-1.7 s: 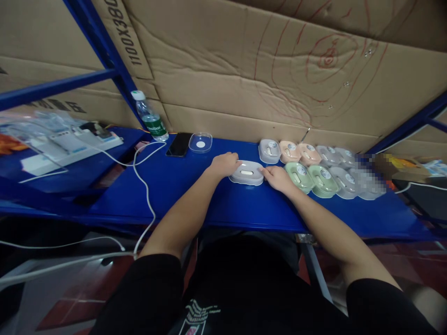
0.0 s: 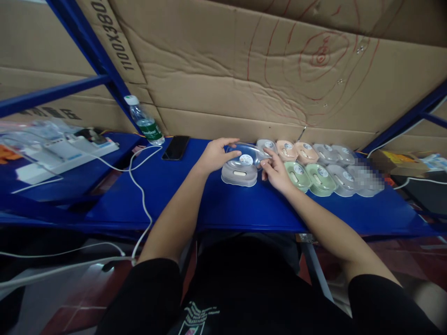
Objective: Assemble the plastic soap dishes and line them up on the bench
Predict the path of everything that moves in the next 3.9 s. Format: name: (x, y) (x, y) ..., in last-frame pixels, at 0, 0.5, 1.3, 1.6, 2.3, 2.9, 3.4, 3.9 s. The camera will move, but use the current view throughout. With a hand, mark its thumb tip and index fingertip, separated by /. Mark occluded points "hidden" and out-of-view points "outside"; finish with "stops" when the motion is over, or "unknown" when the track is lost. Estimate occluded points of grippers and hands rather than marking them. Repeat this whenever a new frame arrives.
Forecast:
clear plastic soap dish lid: (246, 156) (243, 162) (241, 171) (241, 170) (241, 170) (246, 171) (265, 178) (268, 175)
gray oval soap dish base: (240, 174) (240, 174) (240, 175) (240, 175) (241, 175) (246, 175) (266, 183) (269, 180)
left hand: (240, 153)/(238, 140) (239, 151)/(237, 149) (239, 163)/(231, 163) (240, 164)/(231, 163) (242, 164)/(231, 164) (245, 166)/(229, 173) (258, 176)/(251, 185) (261, 186)/(255, 176)
right hand: (261, 158)/(263, 146) (250, 177)/(256, 153) (250, 183)/(250, 163) (249, 184)/(251, 165) (249, 183)/(252, 161) (261, 169)/(256, 157) (257, 171)/(254, 165) (263, 166)/(261, 162)

